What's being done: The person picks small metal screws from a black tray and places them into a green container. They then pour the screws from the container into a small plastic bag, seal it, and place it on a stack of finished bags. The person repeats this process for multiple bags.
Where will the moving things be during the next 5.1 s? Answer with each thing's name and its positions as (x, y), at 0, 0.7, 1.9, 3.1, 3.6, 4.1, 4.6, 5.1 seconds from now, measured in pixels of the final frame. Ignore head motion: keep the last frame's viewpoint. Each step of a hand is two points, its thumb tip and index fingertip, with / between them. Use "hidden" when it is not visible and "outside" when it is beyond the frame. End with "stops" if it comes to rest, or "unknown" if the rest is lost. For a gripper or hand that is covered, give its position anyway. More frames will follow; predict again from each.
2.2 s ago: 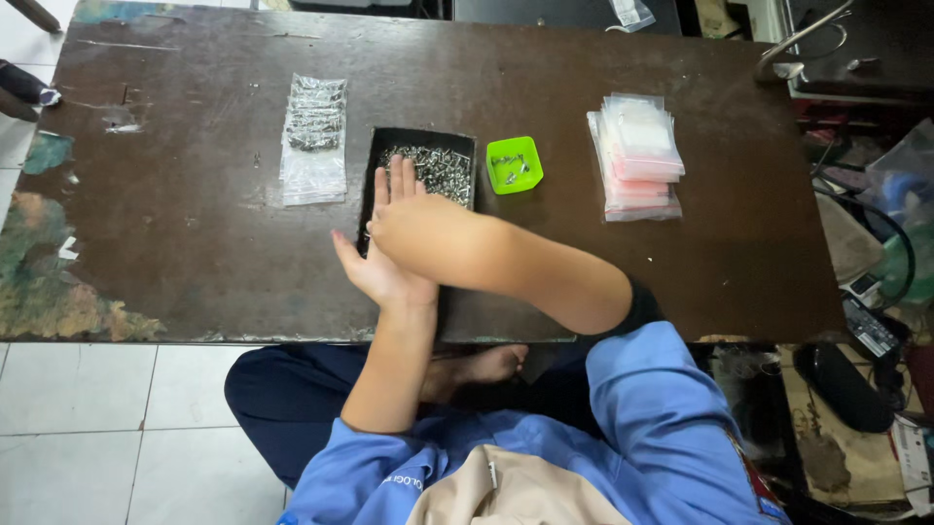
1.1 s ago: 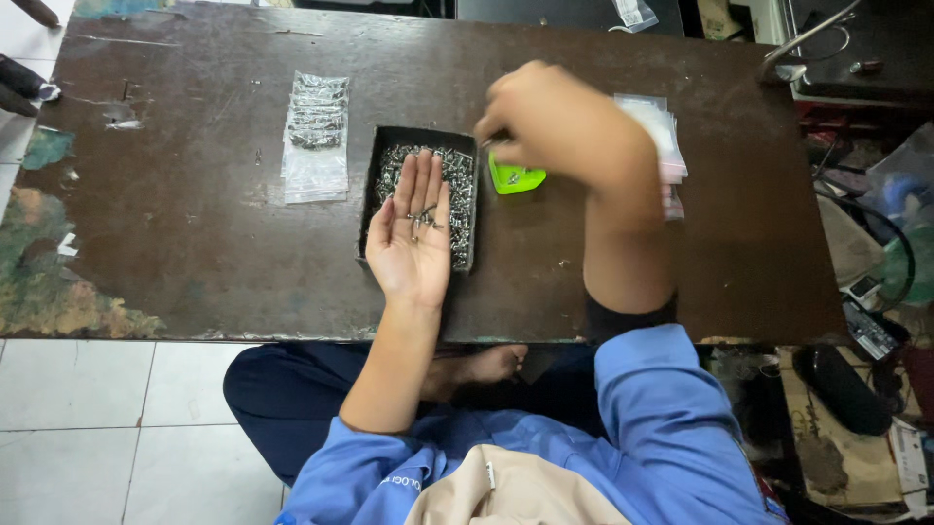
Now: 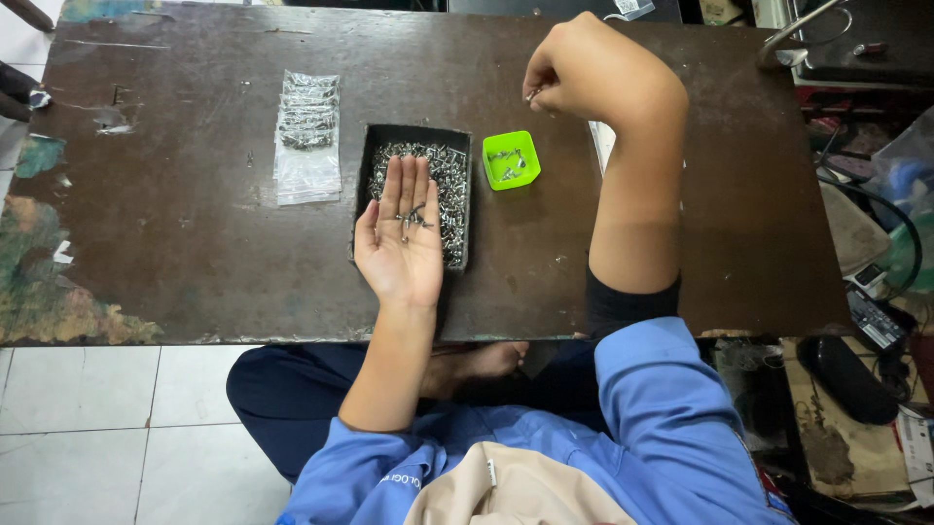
left hand: (376, 203)/(397, 162) (380, 201)/(395, 163) (382, 200)/(399, 164) (382, 202)/(398, 164) (380, 201)/(397, 161) (362, 203)/(379, 156) (328, 223)/(350, 164) (322, 226)/(353, 174)
right hand: (551, 97)/(537, 109) (558, 98)/(541, 107) (543, 98)/(519, 110) (543, 120)/(515, 117) (526, 120)/(501, 96) (462, 194)/(430, 188) (391, 229)/(375, 251) (385, 215)/(368, 229)

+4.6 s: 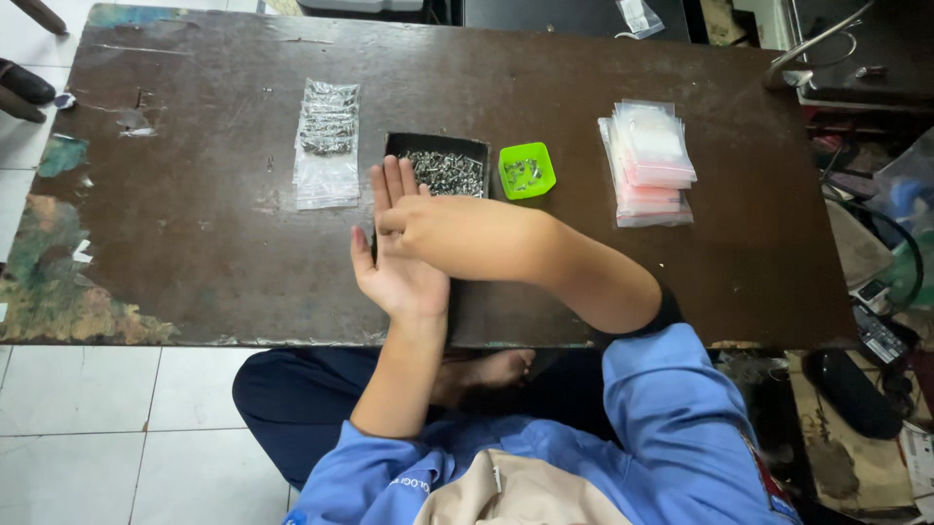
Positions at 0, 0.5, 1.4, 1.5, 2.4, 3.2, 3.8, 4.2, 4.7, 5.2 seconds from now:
left hand: (356, 226)/(377, 169) (347, 229)/(377, 179) (395, 209)/(413, 194) (395, 209)/(413, 188) (401, 208)/(426, 169) (399, 209)/(424, 170) (399, 209)/(422, 170) (399, 208)/(420, 169) (396, 210)/(415, 169) (323, 251)/(353, 189)
right hand: (417, 234)/(401, 255) (412, 220)/(395, 233) (441, 231)/(437, 227) (438, 225)/(434, 220) (561, 117)/(542, 129) (570, 115)/(545, 123) (569, 108)/(539, 118) (565, 108)/(542, 116) (547, 94)/(543, 97) (389, 245)/(356, 217)

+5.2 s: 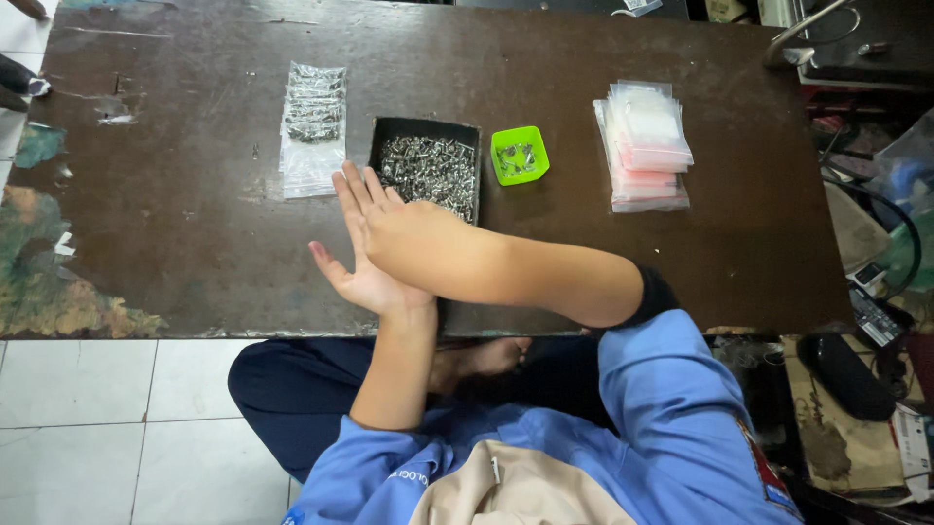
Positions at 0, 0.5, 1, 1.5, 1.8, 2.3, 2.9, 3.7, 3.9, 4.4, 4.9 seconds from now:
left hand: (307, 242)/(338, 177) (313, 240)/(353, 165) (366, 203)/(390, 155) (361, 206)/(383, 157) (360, 207)/(380, 158) (358, 208)/(378, 158) (379, 208)/(385, 158) (365, 185)/(395, 143) (364, 191)/(395, 148) (421, 186)/(417, 139) (450, 225)/(437, 192)
right hand: (374, 235)/(339, 207) (407, 230)/(404, 227) (504, 115)/(499, 112) (568, 77)/(543, 76) (560, 77)/(533, 82) (565, 101)/(518, 62) (446, 174)/(439, 176) (421, 242)/(410, 231) (420, 247)/(408, 240) (548, 127)/(533, 120) (654, 168)/(645, 145)

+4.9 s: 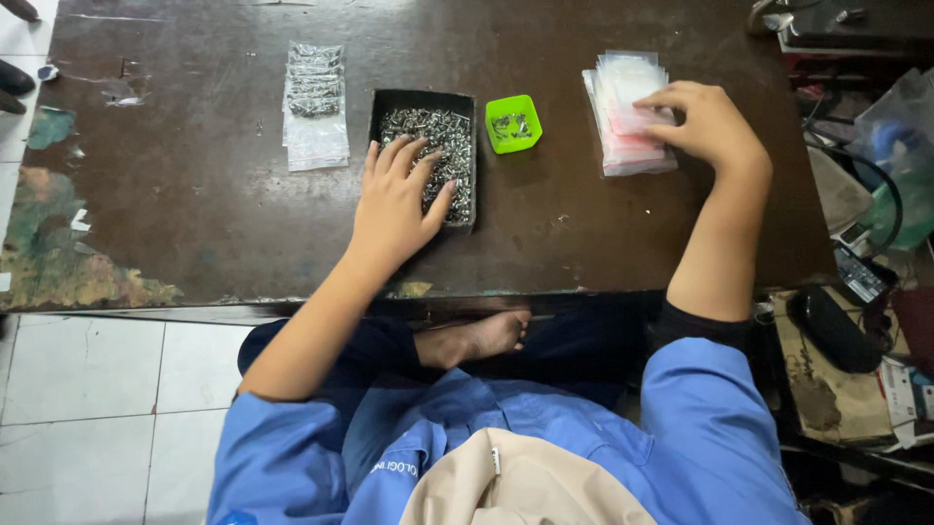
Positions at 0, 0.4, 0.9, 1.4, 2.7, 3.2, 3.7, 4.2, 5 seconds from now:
small clear plastic zip bag: (636, 85) (637, 84) (481, 118) (466, 102) (490, 128) (471, 118) (485, 106) (501, 126) (493, 119)
left hand: (453, 186)/(438, 156) (491, 113)/(486, 99) (514, 140)/(488, 51) (516, 149)/(471, 26) (498, 161)/(469, 173) (500, 163)/(475, 172) (511, 147)/(483, 150) (517, 153)/(523, 118) (511, 145)/(526, 122)
right hand: (645, 130)/(636, 109) (660, 84)/(665, 83) (484, 113)/(488, 111) (474, 103)/(473, 98) (510, 153)/(526, 157) (500, 156)/(504, 156) (512, 133)/(505, 134) (516, 138)/(515, 143) (500, 146)/(517, 140)

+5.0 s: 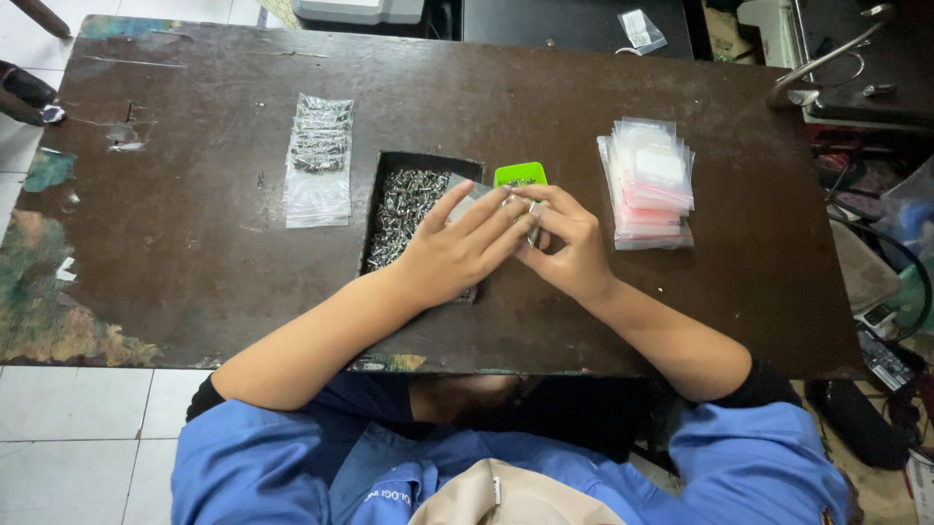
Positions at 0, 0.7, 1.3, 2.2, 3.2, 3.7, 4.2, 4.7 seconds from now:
left hand: (517, 236)/(534, 215) (528, 252)/(544, 203) stops
right hand: (505, 235)/(524, 228) (535, 211)/(547, 208) (542, 209)/(550, 226) (539, 206)/(547, 229) (540, 207)/(552, 233) (540, 210)/(549, 232) (536, 207)/(540, 216) (531, 220)/(542, 219)

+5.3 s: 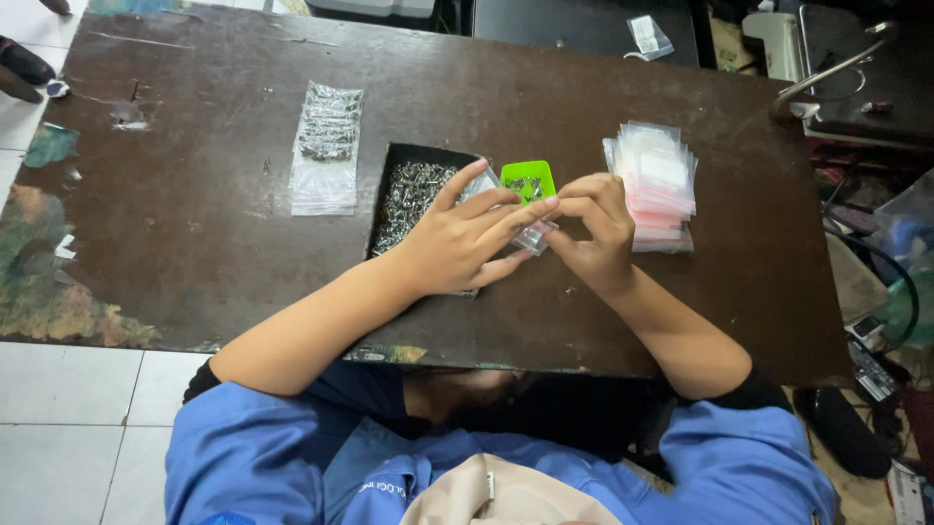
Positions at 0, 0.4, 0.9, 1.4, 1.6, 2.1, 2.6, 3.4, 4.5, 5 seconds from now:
left hand: (531, 251)/(551, 200) (531, 249)/(545, 204) (531, 255)/(539, 216) (529, 243)/(543, 190) (529, 232)/(531, 176) (528, 236)/(529, 208) (523, 227)/(514, 220) (521, 227)/(515, 219) (525, 232)/(528, 210) (528, 241)/(532, 196)
right hand: (535, 216)/(550, 214) (532, 220)/(547, 219) (527, 229)/(530, 218) (543, 223)/(554, 204) (526, 247)/(531, 232) (531, 228)/(534, 221) (527, 225)/(535, 222) (525, 227)/(527, 226) (533, 220)/(537, 225) (534, 227)/(530, 232)

